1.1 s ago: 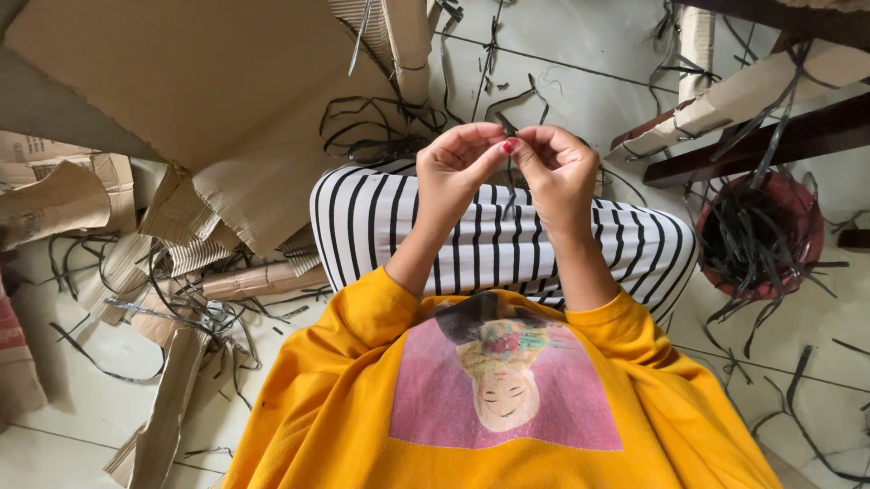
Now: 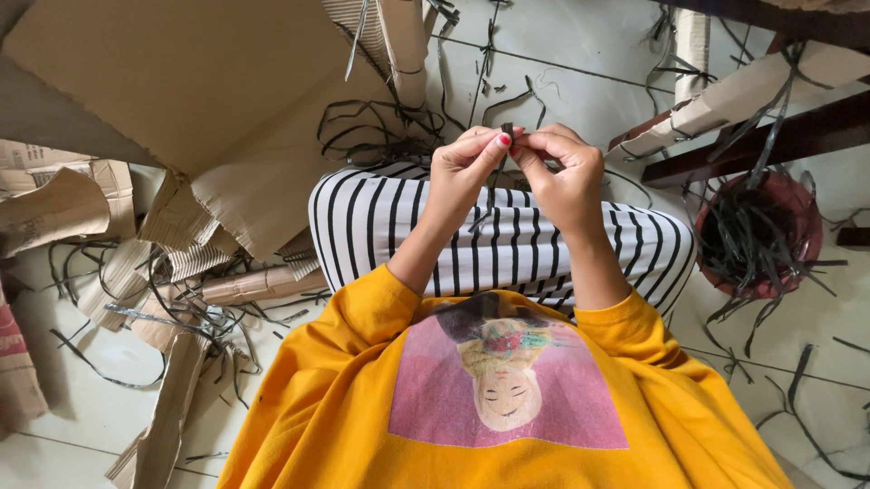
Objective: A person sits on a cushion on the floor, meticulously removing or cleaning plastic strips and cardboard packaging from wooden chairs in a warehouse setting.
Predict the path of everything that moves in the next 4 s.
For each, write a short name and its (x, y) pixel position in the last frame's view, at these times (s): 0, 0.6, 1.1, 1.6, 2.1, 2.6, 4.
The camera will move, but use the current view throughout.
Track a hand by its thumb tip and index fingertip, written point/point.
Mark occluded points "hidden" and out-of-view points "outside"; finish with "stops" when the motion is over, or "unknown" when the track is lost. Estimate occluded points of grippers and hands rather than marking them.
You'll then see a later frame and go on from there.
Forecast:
black plastic strip: (508, 139) (510, 185) (505, 159) (504, 182) (508, 193) (519, 175) (518, 175)
left hand: (510, 139)/(516, 127) (520, 182)/(524, 180) (499, 153)/(501, 169) (508, 189)/(513, 191) (500, 208)/(507, 202) (510, 174)/(516, 167) (527, 186)/(524, 186)
right hand: (507, 142)/(507, 142) (508, 193)/(508, 174) (502, 157)/(510, 155) (491, 205)/(504, 215) (495, 215)/(509, 215) (532, 177)/(538, 185) (526, 175)/(526, 170)

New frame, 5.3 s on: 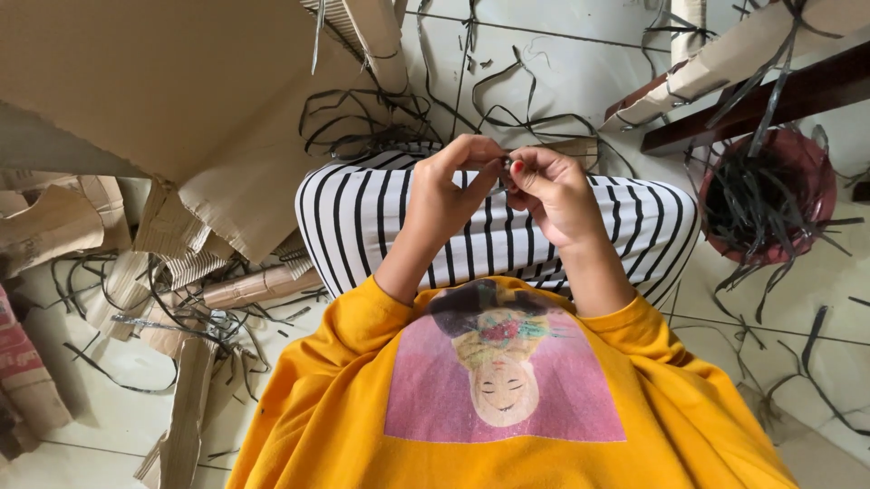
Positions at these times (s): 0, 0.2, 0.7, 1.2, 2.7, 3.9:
black plastic strip: (506, 171) (500, 165) (474, 157) (475, 155) (527, 167) outside
left hand: (498, 163)/(501, 154) (511, 169)/(510, 151) (469, 123)/(476, 125) (460, 111)/(473, 109) (466, 179)/(470, 173) (364, 78)/(376, 54)
right hand: (513, 161)/(509, 169) (519, 153)/(513, 161) (481, 180)/(486, 182) (481, 181)/(481, 178) (600, 139)/(586, 159) (598, 34)/(591, 29)

